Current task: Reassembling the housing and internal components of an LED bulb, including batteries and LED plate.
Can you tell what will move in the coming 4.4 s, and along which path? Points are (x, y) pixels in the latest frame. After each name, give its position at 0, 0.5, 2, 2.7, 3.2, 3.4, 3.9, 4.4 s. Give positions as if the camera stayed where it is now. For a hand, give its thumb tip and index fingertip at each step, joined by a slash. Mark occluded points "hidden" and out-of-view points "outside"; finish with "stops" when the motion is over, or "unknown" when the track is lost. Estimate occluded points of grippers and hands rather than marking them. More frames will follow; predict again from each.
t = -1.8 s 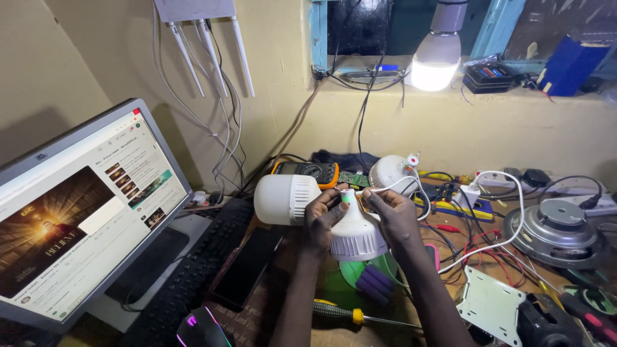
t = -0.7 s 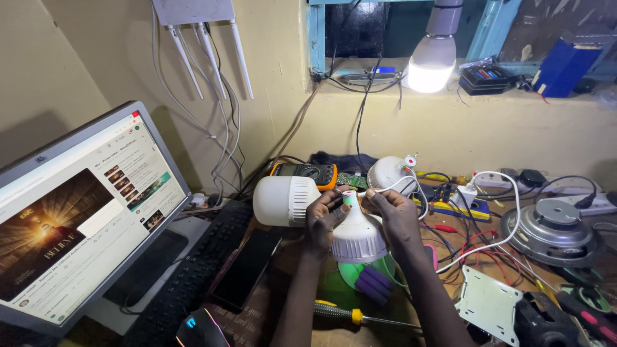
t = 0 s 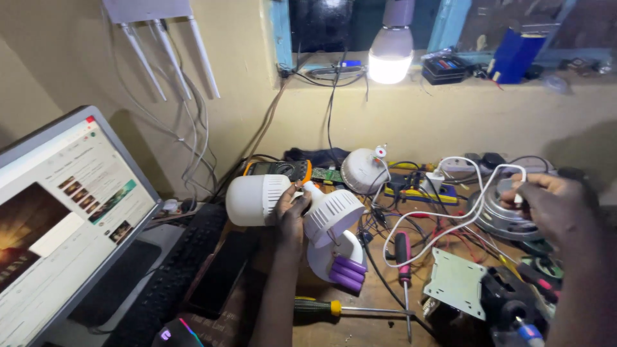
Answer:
white USB charging cable: (439, 234) (462, 247) stops
thin black wire leads: (378, 214) (378, 214) (379, 211) (381, 201) (390, 197) (391, 196) (399, 197) (399, 196)
left hand: (309, 193)/(302, 182) (309, 191)/(297, 180) (315, 195)/(309, 189) (310, 197)/(300, 183) (394, 214)/(382, 200) (386, 210)/(378, 196) (384, 213)/(381, 200) (389, 209)/(380, 194)
right hand: (519, 192)/(513, 182) (598, 196)/(609, 180) (390, 200)/(386, 200) (387, 199)/(391, 199) (391, 202)/(398, 205) (396, 207)/(402, 211) (413, 208)/(416, 214) (409, 208)/(412, 210)

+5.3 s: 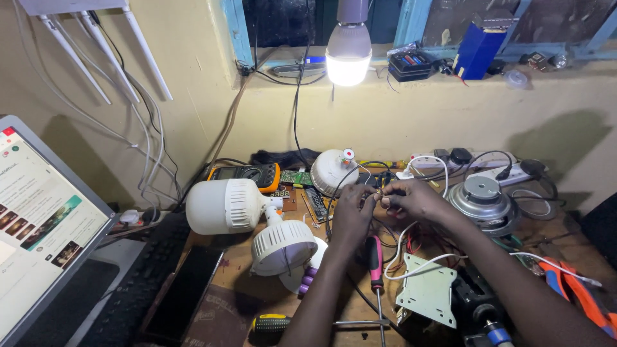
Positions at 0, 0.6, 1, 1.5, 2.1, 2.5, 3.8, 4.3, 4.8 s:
left hand: (377, 197)/(376, 193) (376, 196)/(374, 191) (376, 196)/(377, 194) (377, 196)/(377, 194) (376, 196)/(376, 196) (373, 195)/(373, 197) (377, 207)/(374, 197) (368, 212)/(355, 195) (352, 207)/(351, 195)
right hand: (384, 200)/(380, 198) (383, 200)/(379, 198) (385, 202)/(381, 200) (386, 201)/(381, 202) (385, 204)/(380, 204) (383, 197)/(376, 196) (388, 193)/(380, 185) (399, 190)/(391, 174) (396, 195)/(391, 188)

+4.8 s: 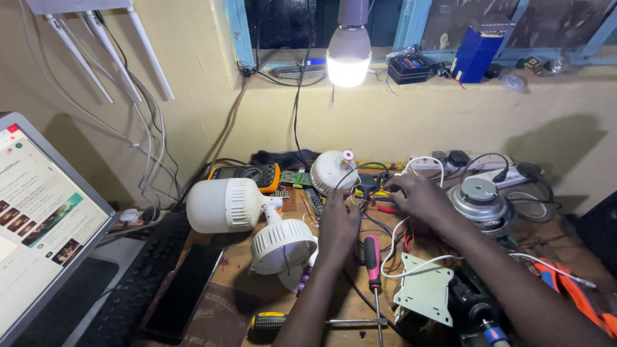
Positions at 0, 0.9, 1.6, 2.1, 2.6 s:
thin black wire leads: (371, 194) (408, 175) (411, 176) (405, 166) (394, 182)
left hand: (352, 206)/(351, 194) (401, 171)/(403, 162) (403, 165)/(400, 157) (404, 147)/(402, 140) (396, 196)/(392, 195)
right hand: (395, 195)/(390, 187) (424, 175)/(420, 169) (424, 171)/(420, 164) (406, 176)/(406, 171) (404, 175)/(403, 173)

